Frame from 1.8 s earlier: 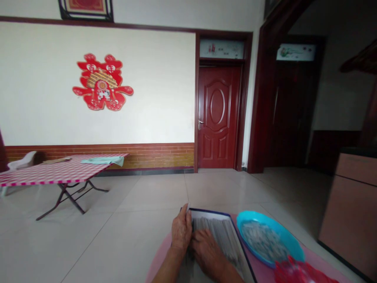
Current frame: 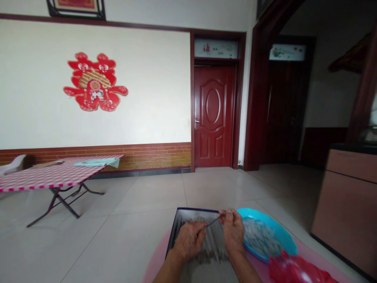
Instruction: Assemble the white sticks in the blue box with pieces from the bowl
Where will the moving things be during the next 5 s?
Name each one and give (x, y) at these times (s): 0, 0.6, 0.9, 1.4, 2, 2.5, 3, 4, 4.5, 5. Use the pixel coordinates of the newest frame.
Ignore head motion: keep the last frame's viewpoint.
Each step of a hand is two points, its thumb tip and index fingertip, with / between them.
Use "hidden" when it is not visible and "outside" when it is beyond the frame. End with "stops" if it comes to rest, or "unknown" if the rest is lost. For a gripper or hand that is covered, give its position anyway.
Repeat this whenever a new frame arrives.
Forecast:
translucent white pen barrel: (226, 215) (203, 220) (194, 210) (186, 209) (192, 211) (195, 213) (197, 210) (198, 217) stops
left hand: (205, 231)/(211, 227) (200, 225)/(203, 215) (192, 218)/(195, 206) (186, 214)/(188, 206) (190, 220)/(193, 210) (192, 222)/(195, 212) (195, 221)/(198, 209) (198, 221)/(202, 214) (198, 222)/(202, 215) (197, 221)/(201, 222)
right hand: (229, 209)/(227, 210) (207, 216)/(205, 218) (207, 218)/(202, 216) (204, 223)/(199, 225) (239, 232)/(231, 232) outside (282, 265)/(283, 270) (201, 215)/(200, 213) unknown

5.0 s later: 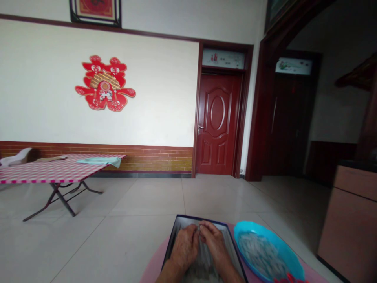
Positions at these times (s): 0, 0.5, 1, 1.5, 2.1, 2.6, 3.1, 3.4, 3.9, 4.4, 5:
right hand: (201, 226)/(199, 223) (203, 225)/(201, 224) (205, 221)/(204, 229) (205, 224)/(203, 229) (207, 226)/(203, 228) (208, 224)/(204, 230) (207, 224)/(205, 235) stops

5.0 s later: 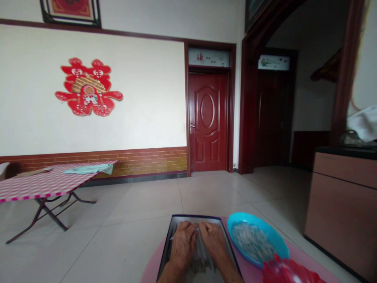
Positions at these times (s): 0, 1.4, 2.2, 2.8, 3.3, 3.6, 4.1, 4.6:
translucent white pen barrel: (196, 228) (185, 220) hidden hidden hidden (196, 223) (199, 227) (197, 227)
translucent pen cap: hidden hidden (251, 228) (245, 227) (201, 217) (198, 219) (202, 224) (199, 223)
left hand: (194, 230)/(198, 225) (186, 222)/(187, 219) (187, 230)/(192, 222) (192, 230)/(195, 225) (191, 229)/(196, 223) (192, 228)/(196, 222) (194, 234)/(200, 226) (192, 235)/(196, 227)
right hand: (203, 220)/(200, 232) (194, 225)/(196, 240) (253, 232)/(247, 229) (250, 231)/(247, 230) (201, 218)/(200, 215) (201, 225)/(199, 218) (203, 225)/(202, 223) (200, 224)/(199, 219)

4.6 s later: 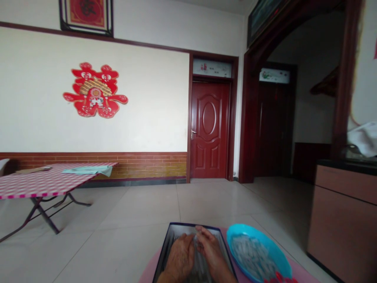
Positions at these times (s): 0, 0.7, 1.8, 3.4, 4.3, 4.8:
translucent white pen barrel: (195, 237) (196, 236) (195, 237) (196, 245) hidden hidden
translucent pen cap: (197, 232) (199, 232) (197, 233) (202, 244) hidden hidden
left hand: (189, 244)/(194, 237) (193, 239)/(197, 239) (191, 249)/(196, 239) (190, 251)/(193, 249) outside (207, 268)/(205, 255)
right hand: (198, 233)/(197, 228) (201, 228)/(198, 225) (200, 231)/(195, 228) (212, 225)/(210, 219) (212, 227)/(207, 224) (215, 230)/(210, 226)

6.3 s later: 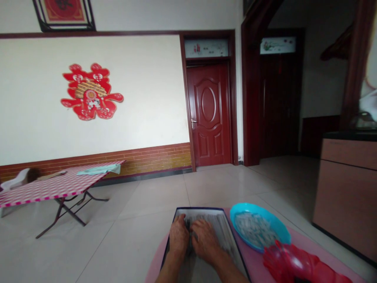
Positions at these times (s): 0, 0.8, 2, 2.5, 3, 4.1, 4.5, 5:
left hand: (182, 223)/(186, 215) (185, 230)/(187, 227) stops
right hand: (195, 236)/(190, 233) (195, 241)/(189, 235) (194, 240)/(190, 238) (195, 241)/(190, 237) (195, 240)/(190, 237) (210, 226)/(209, 218) (211, 224)/(209, 216) (213, 219)/(208, 214)

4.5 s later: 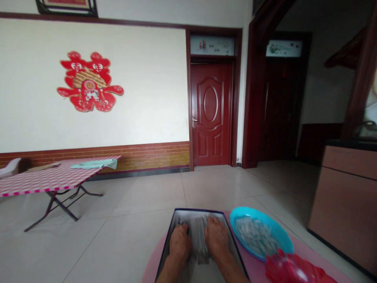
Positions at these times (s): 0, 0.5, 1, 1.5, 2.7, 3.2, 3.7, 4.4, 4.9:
translucent white pen barrel: hidden hidden (204, 216) (196, 217) (179, 211) (195, 210) (215, 208) (217, 209) (209, 215)
left hand: (184, 236)/(187, 229) (184, 235)/(187, 230) (188, 224)/(191, 221) (193, 222)/(195, 213) (179, 213)/(178, 205) (187, 216)/(189, 209) (193, 223)/(195, 219) (196, 225)/(198, 219) (196, 224)/(201, 217)
right hand: (209, 227)/(208, 219) (213, 223)/(207, 216) (203, 217)/(202, 210) (195, 217)/(192, 217) (182, 246)/(174, 244) (203, 214)/(197, 212) (215, 208)/(215, 200) (217, 207)/(218, 201) (210, 209)/(210, 208)

